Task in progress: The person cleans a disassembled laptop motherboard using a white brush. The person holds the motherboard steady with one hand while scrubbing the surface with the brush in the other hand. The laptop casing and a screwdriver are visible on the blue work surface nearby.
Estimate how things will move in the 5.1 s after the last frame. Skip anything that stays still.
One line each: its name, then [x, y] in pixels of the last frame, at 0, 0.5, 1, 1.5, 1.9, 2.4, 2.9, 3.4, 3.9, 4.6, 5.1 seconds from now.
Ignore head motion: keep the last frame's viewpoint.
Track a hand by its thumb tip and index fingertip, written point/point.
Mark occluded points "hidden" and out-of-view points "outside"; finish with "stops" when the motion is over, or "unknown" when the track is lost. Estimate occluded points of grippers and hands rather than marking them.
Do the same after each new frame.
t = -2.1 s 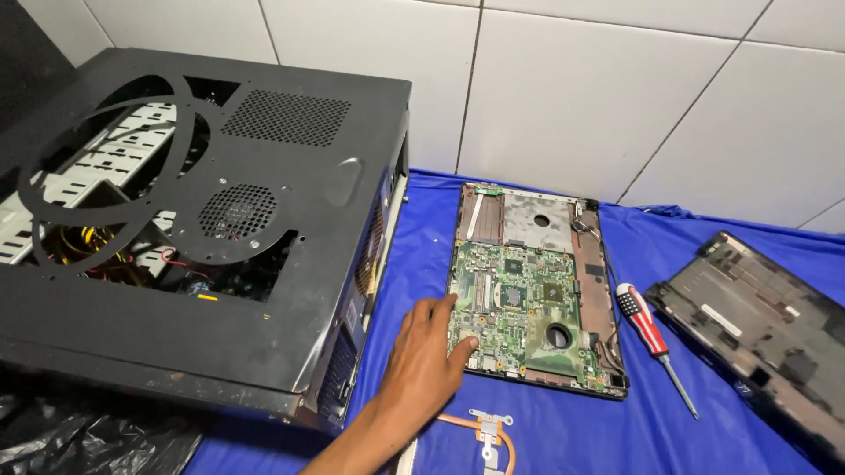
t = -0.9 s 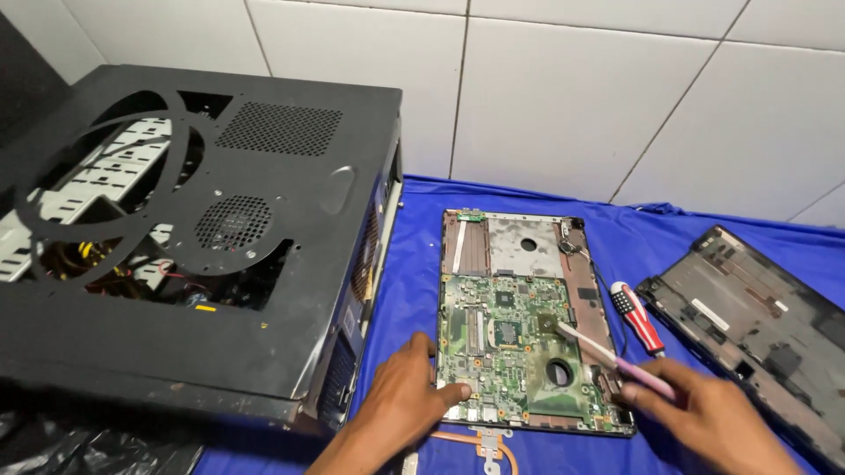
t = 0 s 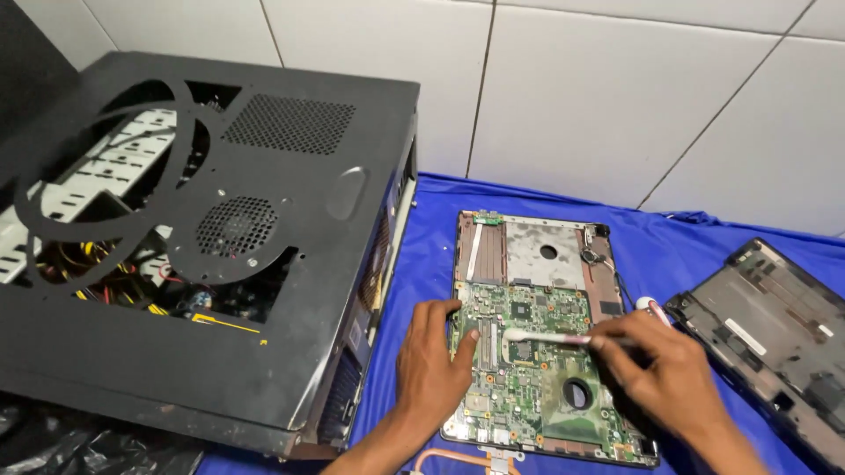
white and pink toothbrush: [565, 339] [577, 333] [574, 360] [588, 373] [572, 385] [583, 385] [579, 387] [563, 407] [572, 405] stops
right hand: [595, 351]/[589, 343] [602, 345]/[599, 341] [606, 355]/[601, 354] [612, 361]/[622, 367] [596, 370]/[609, 376] [601, 372]/[612, 380] [594, 378]/[609, 381] [584, 394]/[593, 390] stops

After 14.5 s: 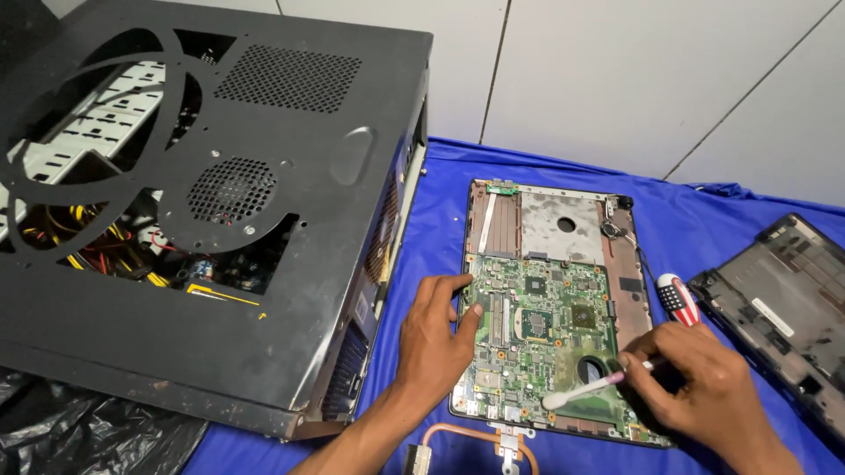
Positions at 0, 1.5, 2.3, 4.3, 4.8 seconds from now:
white and pink toothbrush: [601, 384] [593, 386] [614, 368] hidden [561, 371]
left hand: [476, 307]/[472, 280] [474, 307]/[472, 280] [475, 307]/[472, 280] [487, 322]/[496, 297] [483, 326]/[492, 303]
right hand: [622, 361]/[634, 369] [616, 363]/[631, 372] [637, 353]/[651, 360] unknown

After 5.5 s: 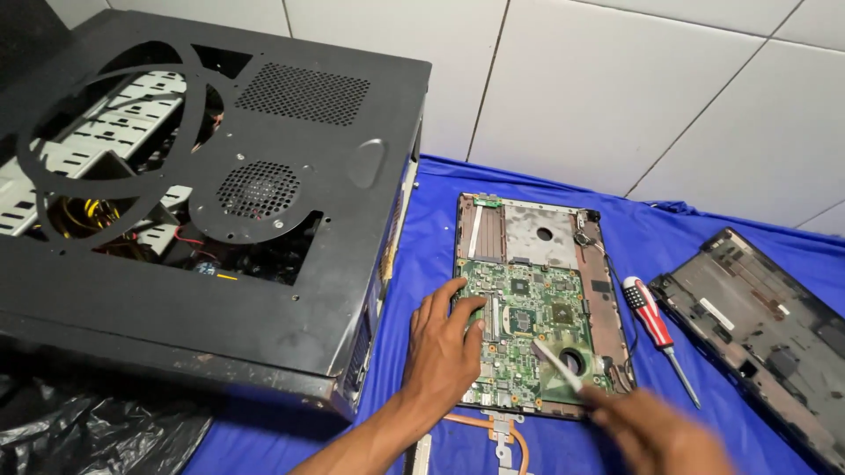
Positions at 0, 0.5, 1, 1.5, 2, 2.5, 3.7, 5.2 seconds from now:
white and pink toothbrush: [568, 375] [567, 336] [582, 340] [573, 338] [581, 333] [575, 350] [530, 279] [592, 284]
left hand: [475, 325]/[483, 303] [478, 322]/[484, 302] [480, 312]/[485, 297] [475, 308]/[484, 299] [471, 307]/[478, 294] stops
right hand: [598, 423]/[579, 392] [591, 334]/[576, 330] [593, 340]/[598, 336] [595, 342]/[599, 335] [597, 337]/[602, 335] [596, 349]/[599, 341] [583, 306]/[549, 283] [639, 308]/[614, 293]

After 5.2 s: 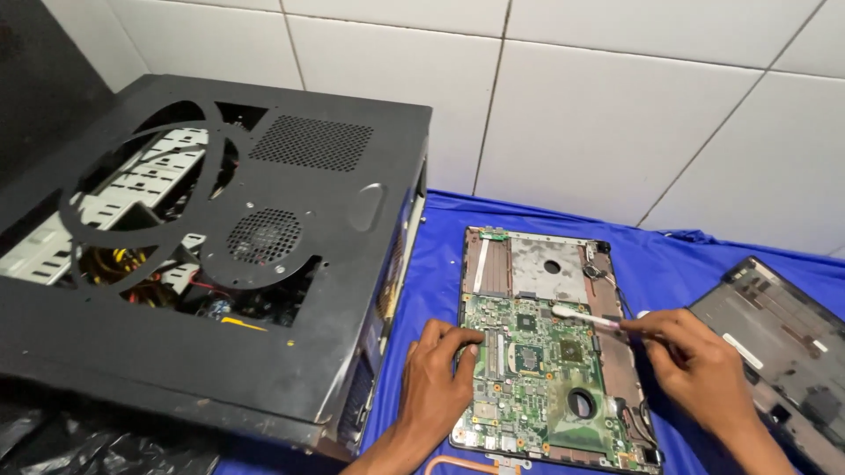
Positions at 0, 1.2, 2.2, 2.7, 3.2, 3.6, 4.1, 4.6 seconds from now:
white and pink toothbrush: [601, 321] [631, 332] [658, 353] [656, 341] [645, 332] [624, 336] [622, 322] [589, 324]
right hand: [651, 347]/[623, 331] [680, 353]/[658, 340] [715, 367]/[684, 357] [714, 359]/[686, 352] [693, 355]/[673, 343] [674, 352]/[650, 341] [663, 352]/[647, 339] [633, 346]/[611, 333]

